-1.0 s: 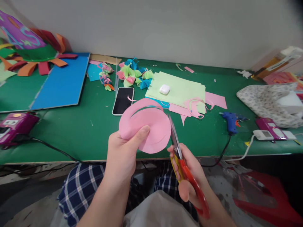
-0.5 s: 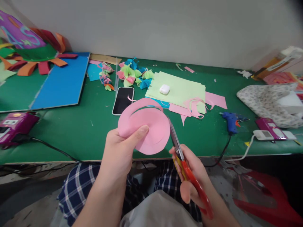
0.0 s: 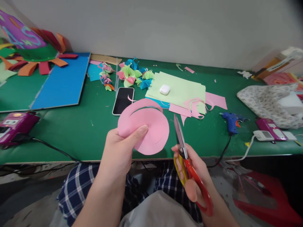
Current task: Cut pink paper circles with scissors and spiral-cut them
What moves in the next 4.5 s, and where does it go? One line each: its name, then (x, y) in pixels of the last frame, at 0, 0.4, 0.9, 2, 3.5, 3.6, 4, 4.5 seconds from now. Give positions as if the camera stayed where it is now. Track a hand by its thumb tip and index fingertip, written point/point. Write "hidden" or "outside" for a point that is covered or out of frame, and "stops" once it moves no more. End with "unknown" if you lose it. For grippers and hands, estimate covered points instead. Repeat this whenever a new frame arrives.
scissors with red and yellow handles: (186, 163) (179, 162) (180, 160) (183, 161) (185, 164) (186, 163) (187, 165) hidden
right hand: (181, 174)/(169, 150) (170, 152)/(161, 142) (172, 141)/(163, 146) (183, 183)/(165, 147) (188, 199)/(170, 153) (190, 201)/(172, 153) (193, 202)/(173, 154) unknown

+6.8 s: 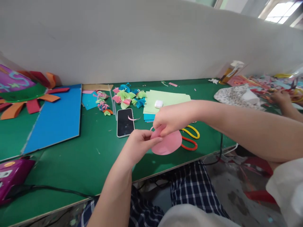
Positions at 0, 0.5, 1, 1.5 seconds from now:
pink paper circle: (166, 141) (143, 122) (124, 113) (120, 114)
scissors with red and yellow handles: (187, 136) (187, 136) (178, 135) hidden
left hand: (163, 139)/(158, 146) (142, 121)/(139, 125) (125, 117)/(120, 118) (119, 118)/(115, 118)
right hand: (163, 134)/(169, 131) (176, 121)/(175, 119) (187, 140)/(178, 128) unknown

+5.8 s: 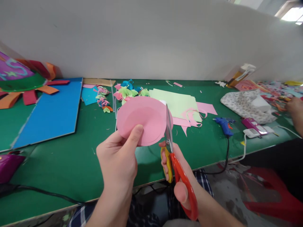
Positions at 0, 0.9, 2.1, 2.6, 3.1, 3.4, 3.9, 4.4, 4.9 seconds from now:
pink paper circle: (143, 121) (142, 121) (143, 122) (146, 123) (147, 123) (147, 124) (148, 124) (149, 125) (150, 126)
scissors with red and yellow handles: (174, 159) (175, 160) (179, 162) (180, 162) (182, 162) (183, 162) (184, 162) (187, 163) (188, 163)
left hand: (139, 125)/(136, 127) (139, 124)/(135, 127) (140, 124)/(136, 132) (143, 125)/(138, 132) (144, 125)/(139, 130) (144, 126)/(139, 131) (146, 126)/(141, 131) (147, 126)/(141, 132) (147, 127)/(141, 134)
right hand: (186, 208)/(154, 141) (184, 206)/(158, 147) (171, 169)/(161, 151) unknown

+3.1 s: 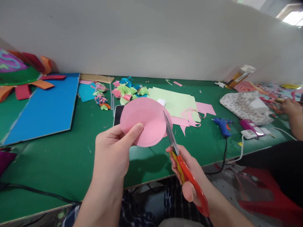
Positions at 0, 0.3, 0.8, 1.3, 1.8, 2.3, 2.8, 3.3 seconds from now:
pink paper circle: (145, 122) (146, 123) (146, 123) (147, 124) (148, 125) (149, 126) (156, 130) (157, 131)
scissors with red and yellow handles: (180, 162) (181, 162) (183, 162) (185, 163) (187, 163) (189, 162) (185, 160) (185, 158)
left hand: (143, 124)/(137, 129) (142, 124)/(137, 130) (144, 125)/(139, 130) (145, 125)/(139, 130) (146, 125)/(139, 133) (147, 126)/(141, 132) (154, 131)/(148, 140) (154, 132)/(149, 143)

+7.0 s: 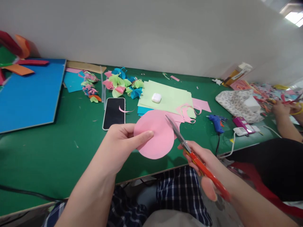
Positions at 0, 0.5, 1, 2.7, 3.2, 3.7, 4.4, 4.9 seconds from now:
pink paper circle: (154, 134) (156, 136) (158, 138) (183, 153) (187, 154) (185, 153) (182, 156) (181, 158)
scissors with red and yellow handles: hidden (196, 158) (199, 157) hidden (219, 167) (225, 168) (226, 169) (227, 170)
left hand: (154, 132)/(147, 141) (156, 134)/(150, 142) (158, 137)/(152, 143) (185, 150)/(175, 161) (190, 150)/(178, 161) (187, 150)/(180, 159) (184, 152)/(178, 160) (180, 154)/(172, 161)

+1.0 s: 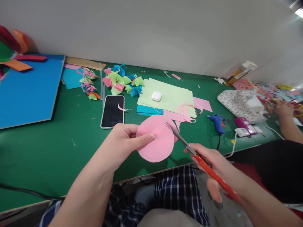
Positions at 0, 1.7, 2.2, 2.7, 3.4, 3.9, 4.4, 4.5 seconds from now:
pink paper circle: (156, 138) (182, 154) (185, 155) (184, 155) (181, 158) (179, 159) (179, 161) (179, 162)
scissors with red and yellow handles: (199, 159) hidden (219, 170) (225, 171) (227, 172) (227, 173) stops
left hand: (156, 137)/(150, 143) (184, 152)/(173, 163) (189, 151)/(176, 163) (186, 151)/(178, 161) (183, 154)/(176, 162) (179, 156)/(170, 162) (180, 156)/(167, 163) (179, 157)/(167, 164)

